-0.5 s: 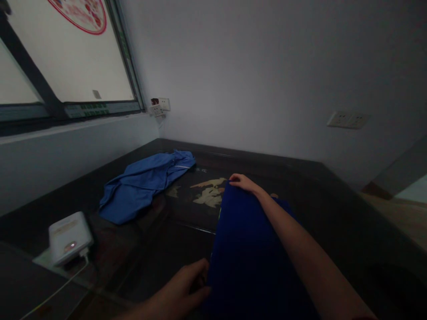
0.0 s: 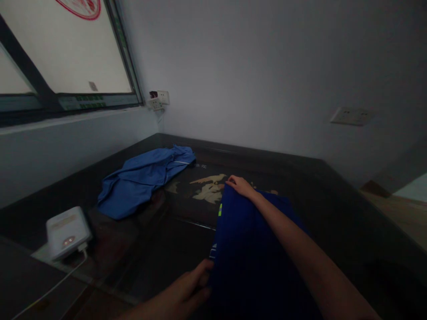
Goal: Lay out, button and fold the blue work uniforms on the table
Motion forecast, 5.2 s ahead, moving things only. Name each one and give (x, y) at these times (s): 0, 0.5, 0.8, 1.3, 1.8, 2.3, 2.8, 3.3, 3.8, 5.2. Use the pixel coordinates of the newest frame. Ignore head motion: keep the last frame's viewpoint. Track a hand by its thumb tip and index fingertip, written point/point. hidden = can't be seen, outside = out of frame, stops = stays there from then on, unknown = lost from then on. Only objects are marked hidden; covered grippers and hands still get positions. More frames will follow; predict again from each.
dark blue folded uniform: (257, 244) (252, 244) (252, 244) (252, 244) (254, 240) (254, 236) (255, 240) stops
right hand: (226, 182)/(228, 184) (227, 183)/(231, 183) (226, 183)/(229, 182) (227, 182)/(230, 181) (227, 182)/(229, 183) (226, 180)/(228, 182) (231, 177)/(230, 175) (222, 189)/(223, 181) (250, 200)/(249, 186) (276, 208)/(274, 197)

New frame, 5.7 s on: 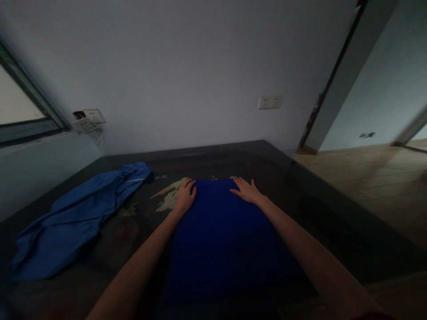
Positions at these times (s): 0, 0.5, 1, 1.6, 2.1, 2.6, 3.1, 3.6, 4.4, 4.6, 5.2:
left hand: (195, 188)/(196, 182) (188, 219)/(191, 214) (168, 287)/(166, 283) (173, 289)/(164, 300) (175, 283)/(167, 289) (175, 276)/(169, 287) (205, 258)/(206, 239) (208, 260)/(209, 238) (207, 259)/(209, 237) (208, 259)/(209, 237) (201, 203)/(199, 192)
right hand: (230, 190)/(232, 179) (279, 231)/(275, 228) (290, 283)/(297, 282) (293, 272)/(306, 282) (294, 278)/(300, 278) (298, 268)/(302, 278) (254, 240)/(251, 224) (257, 236)/(261, 221) (231, 201)/(244, 191) (232, 199)/(245, 189) (230, 186)/(231, 180)

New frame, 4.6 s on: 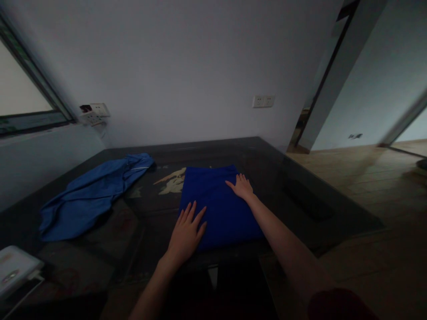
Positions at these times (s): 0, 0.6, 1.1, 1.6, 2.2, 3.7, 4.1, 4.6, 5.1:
dark blue folded uniform: (218, 203) (218, 203) (218, 203) (218, 203) (216, 203) (248, 162) (270, 152) (276, 158) (273, 159)
left hand: (204, 223)/(206, 207) (199, 183)/(197, 175) (197, 179)/(193, 173) (182, 174)/(181, 176) (191, 175)/(188, 180) (215, 148)/(214, 142) (234, 143)/(234, 138) (244, 150)/(244, 148) (255, 155)/(254, 150)
right hand: (226, 181)/(237, 175) (224, 171)/(226, 167) (221, 172)/(223, 167) (265, 186)/(263, 185) (267, 206)/(263, 205) (281, 166)/(274, 160) (302, 152)/(299, 146) (304, 165)/(304, 161) (293, 164)/(294, 159)

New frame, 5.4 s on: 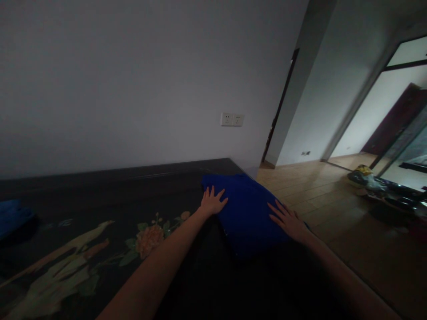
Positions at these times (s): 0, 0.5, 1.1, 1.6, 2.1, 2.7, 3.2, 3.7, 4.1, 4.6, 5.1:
light blue work shirt: (13, 219) (13, 219) (13, 219) (13, 219) (13, 219) outside outside outside (94, 304) outside outside
left hand: (228, 199)/(223, 190) (218, 190)/(213, 180) (218, 191)/(217, 182) (87, 271)/(108, 258) unknown
right hand: (271, 218)/(269, 206) (239, 228)/(238, 209) (224, 245)/(225, 220) (224, 244)/(223, 221) outside outside outside (52, 276)/(44, 272) (127, 301)/(128, 292) outside/(155, 319) (164, 313)/(169, 293)

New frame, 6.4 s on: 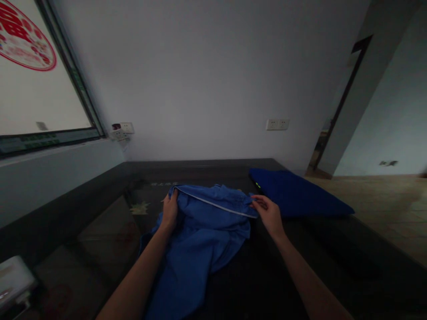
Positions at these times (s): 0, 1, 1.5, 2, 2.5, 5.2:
light blue work shirt: (199, 236) (211, 244) (218, 255) (222, 251) (218, 248) (175, 231)
left hand: (177, 188)/(180, 190) outside/(279, 305) (200, 207)/(202, 200) (196, 205)/(196, 205) (192, 197)/(194, 194) unknown
right hand: (253, 201)/(251, 198) (242, 220)/(244, 206) (254, 202)/(260, 213) (273, 204)/(267, 192) (265, 202)/(264, 198) (266, 209)/(262, 208)

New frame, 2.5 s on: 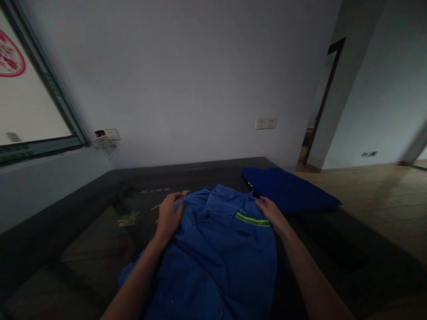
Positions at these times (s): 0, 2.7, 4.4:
light blue work shirt: (212, 253) (165, 240) (189, 248)
right hand: (257, 201)/(256, 198) (257, 209)/(254, 208) (237, 200)/(231, 191)

